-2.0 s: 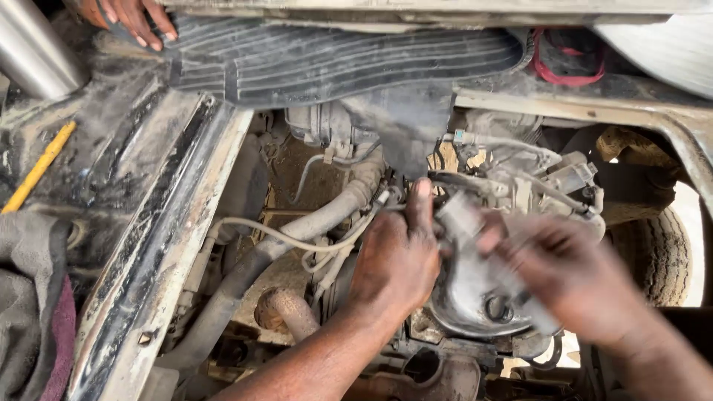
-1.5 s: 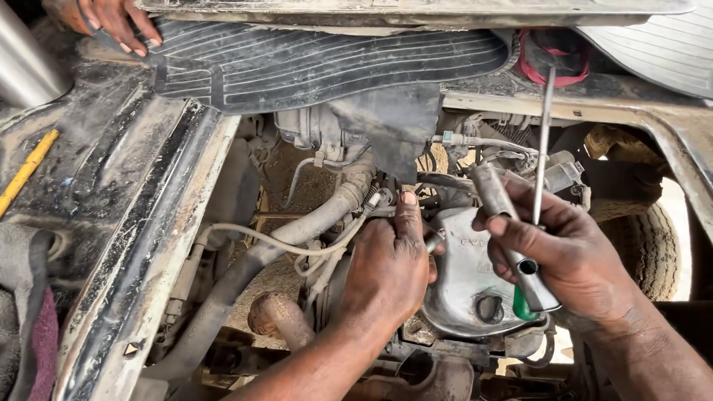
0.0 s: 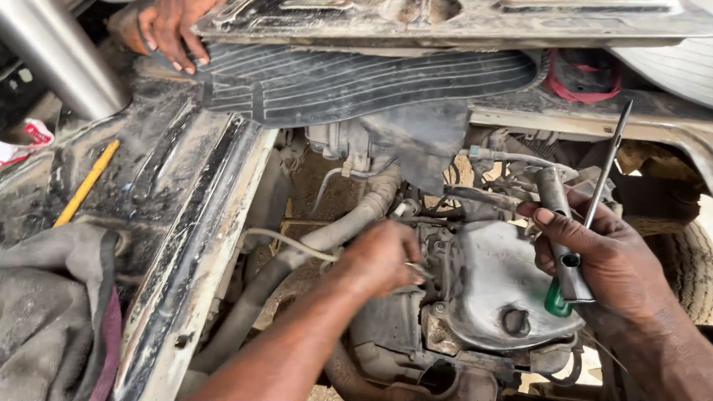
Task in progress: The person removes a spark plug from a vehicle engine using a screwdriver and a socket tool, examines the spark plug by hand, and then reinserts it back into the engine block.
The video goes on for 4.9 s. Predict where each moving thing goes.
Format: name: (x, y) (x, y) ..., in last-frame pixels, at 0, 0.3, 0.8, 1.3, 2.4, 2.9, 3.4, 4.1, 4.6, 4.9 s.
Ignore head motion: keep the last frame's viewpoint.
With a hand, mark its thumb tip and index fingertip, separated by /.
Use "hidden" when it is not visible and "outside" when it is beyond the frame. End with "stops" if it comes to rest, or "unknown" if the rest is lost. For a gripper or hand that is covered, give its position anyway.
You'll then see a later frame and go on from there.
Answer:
spark plug: (419, 271) (433, 280) (430, 279) (418, 266) (423, 270) (423, 264) (423, 267) (427, 265) stops
tubular metal socket wrench: (564, 234) (563, 235) (558, 233) (495, 254) (497, 243) stops
green-handled screwdriver: (593, 208) (593, 207) (587, 204) (490, 229) (497, 219) stops
left hand: (412, 280)/(414, 264) (418, 293)/(428, 276) (421, 285)/(427, 273) (399, 269)/(406, 259) (401, 278)/(405, 269) (404, 266)/(402, 265) (409, 266)/(402, 264) (408, 271)/(406, 261) (415, 262)/(403, 261) (417, 273)/(411, 261)
right hand: (546, 215)/(546, 195) (543, 216)/(541, 191) (537, 214)/(539, 191) (493, 290)/(491, 256) (487, 268)/(481, 228) (485, 267)/(491, 236) (482, 267)/(490, 242) (489, 271)/(487, 235) stops

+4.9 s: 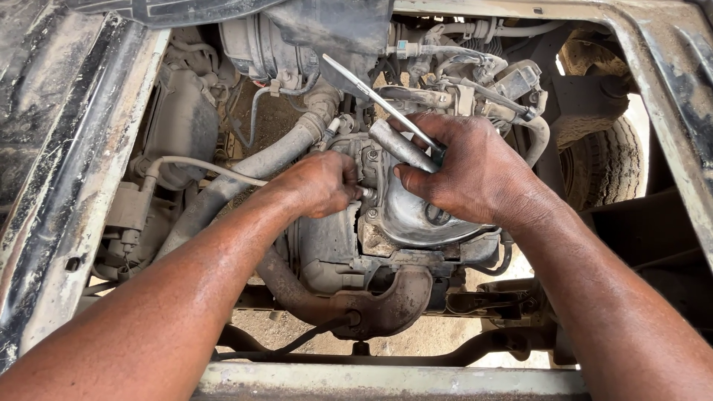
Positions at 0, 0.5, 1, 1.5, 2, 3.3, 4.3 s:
left hand: (353, 201)/(349, 191) (344, 199)/(353, 189) (351, 183)/(346, 188) (354, 190)/(343, 191) (350, 203)/(346, 194) (348, 192)/(338, 181) (346, 191)/(346, 190)

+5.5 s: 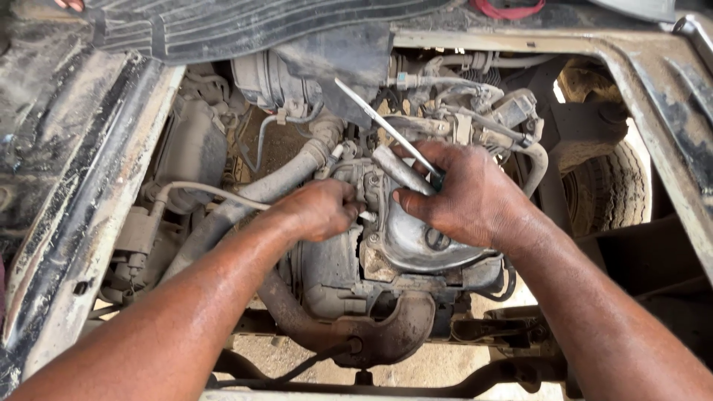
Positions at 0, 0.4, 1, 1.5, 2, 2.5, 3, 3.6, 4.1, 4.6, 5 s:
tubular metal socket wrench: (409, 176) (414, 168) (435, 166) (385, 163) (307, 195) (327, 195) (343, 214) (341, 202) stops
green-handled screwdriver: (410, 148) (419, 142) (469, 106) (457, 112) (494, 126) (482, 139) (417, 175) (444, 159) (443, 161) (436, 154) (434, 154)
left hand: (355, 215)/(353, 209) (358, 220)/(356, 207) (329, 229)/(349, 186) (353, 164)/(367, 167) (287, 168)/(278, 164) (312, 160)/(298, 162) (337, 203)/(330, 199) (319, 210)/(333, 195) (325, 203)/(328, 197) (312, 211)/(322, 197) (312, 210)/(318, 199)
right hand: (397, 200)/(404, 166) (396, 188)/(409, 167) (436, 132)/(469, 82) (416, 124)/(428, 125) (462, 114)/(463, 117) (443, 135)/(444, 140) (413, 184)/(426, 188) (441, 167)/(434, 159) (441, 165)/(435, 160) (434, 161)/(433, 164) (432, 161)/(430, 163)

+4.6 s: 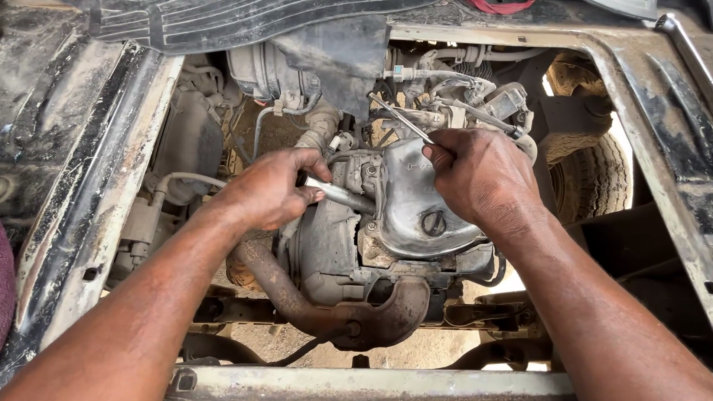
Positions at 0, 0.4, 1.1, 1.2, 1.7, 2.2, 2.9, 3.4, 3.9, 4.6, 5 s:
left hand: (310, 199)/(319, 185) (311, 198)/(316, 187) (304, 198)/(327, 182) (292, 195)/(317, 178) (321, 197)/(316, 193) (325, 192)/(316, 196) (310, 219)/(326, 187) (319, 213)/(324, 191) (316, 213)/(341, 193) (322, 188)/(318, 184) (324, 187)/(320, 169)

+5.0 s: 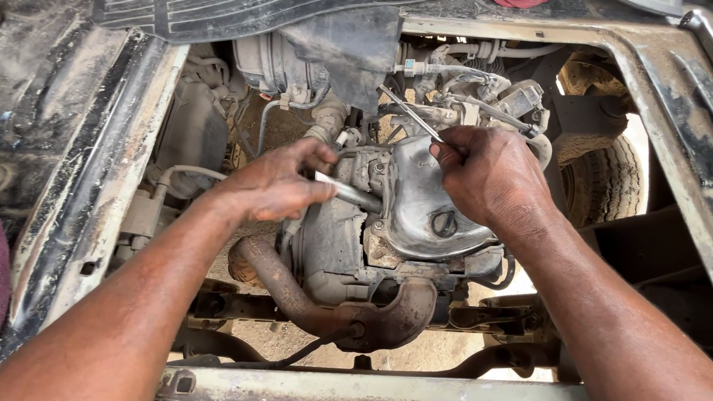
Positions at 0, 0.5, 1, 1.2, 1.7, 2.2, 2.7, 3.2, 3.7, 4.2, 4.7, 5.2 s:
left hand: (330, 186)/(327, 167) (334, 180)/(324, 186) (333, 174)/(320, 184) (339, 188)/(336, 191) (338, 187)/(323, 175) (332, 170)/(318, 184) (332, 185)/(326, 186) (334, 192)/(332, 186) (329, 192)/(335, 182) (334, 187)/(329, 189) (339, 176)/(322, 185) (336, 177)/(325, 182)

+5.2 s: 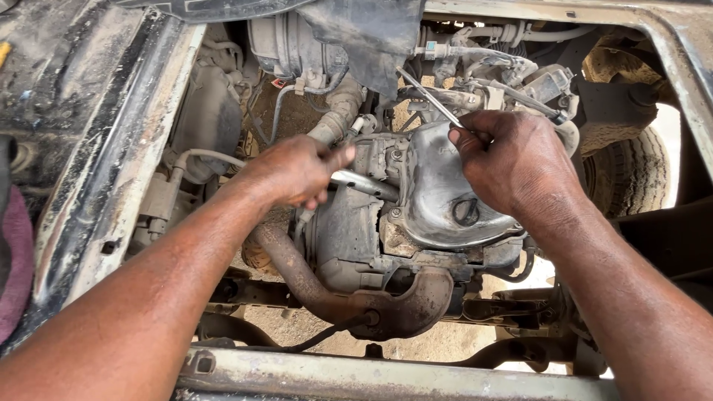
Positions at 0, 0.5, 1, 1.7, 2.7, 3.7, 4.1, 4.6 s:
green-handled screwdriver: (460, 126) (462, 124) (461, 122) (460, 123) (460, 125) (482, 121) (458, 110) (449, 134)
left hand: (349, 165)/(338, 170) (343, 156)/(329, 163) (352, 162)/(340, 175) (348, 191)/(358, 176) (354, 176)/(345, 162) (351, 157)/(331, 182) (345, 144)/(327, 193) (339, 191)/(364, 175)
right hand: (456, 135)/(461, 131) (457, 135)/(464, 131) (457, 135)/(464, 131) (458, 136)/(464, 131) (459, 137)/(462, 133) (461, 134)/(468, 120) (497, 85)/(531, 71) (492, 87)/(527, 77)

